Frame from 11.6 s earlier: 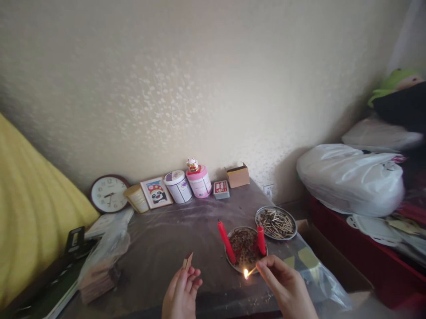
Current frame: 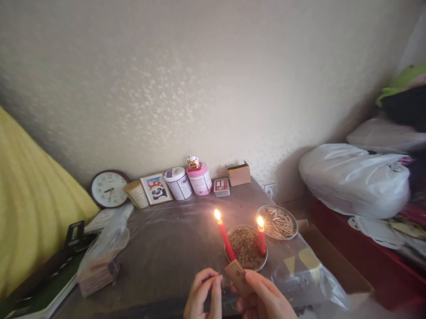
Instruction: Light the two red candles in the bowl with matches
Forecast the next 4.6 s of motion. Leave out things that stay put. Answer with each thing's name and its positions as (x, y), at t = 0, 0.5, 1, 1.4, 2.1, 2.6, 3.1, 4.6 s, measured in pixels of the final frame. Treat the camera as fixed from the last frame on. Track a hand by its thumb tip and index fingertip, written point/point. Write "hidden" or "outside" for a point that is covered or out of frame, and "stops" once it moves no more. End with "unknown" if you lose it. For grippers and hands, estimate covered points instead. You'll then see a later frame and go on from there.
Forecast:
small brown matchbox: (238, 277) (231, 278) (223, 274) (222, 274) (223, 276) (230, 275) (233, 270) (235, 290)
left hand: (218, 279)/(222, 282) (230, 279)/(221, 265) (215, 271)/(213, 270) (211, 271)/(213, 270) (214, 271)/(215, 271) (220, 273)/(222, 280) (228, 277)/(223, 272) (239, 293)/(234, 272)
right hand: (245, 270)/(233, 278) (235, 286)/(229, 275) (236, 293)/(232, 272) (235, 290)/(234, 272) (236, 291)/(235, 276) (237, 279)/(235, 285) (242, 270)/(240, 278) (243, 277)/(239, 273)

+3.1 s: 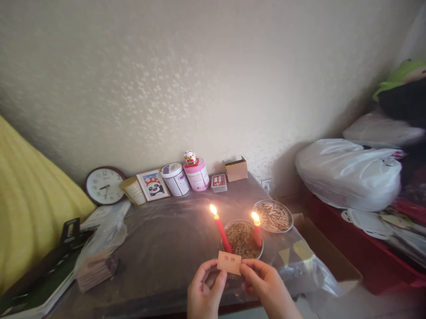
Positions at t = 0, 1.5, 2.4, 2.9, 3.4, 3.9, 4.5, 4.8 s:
small brown matchbox: (229, 262) (231, 281) (233, 285) (234, 292) (233, 294) (235, 294) (230, 288) (229, 289)
left hand: (225, 269)/(220, 265) (235, 285)/(231, 264) (236, 289)/(234, 268) (234, 298)/(238, 281) (235, 300)/(236, 284) (235, 301)/(238, 283) (236, 292)/(234, 271) (233, 294)/(234, 273)
right hand: (238, 262)/(236, 270) (239, 269)/(235, 265) (246, 265)/(242, 266) (250, 283)/(245, 296) (248, 287)/(244, 302) (251, 283)/(247, 292) (244, 273)/(246, 284) (242, 272)/(241, 279)

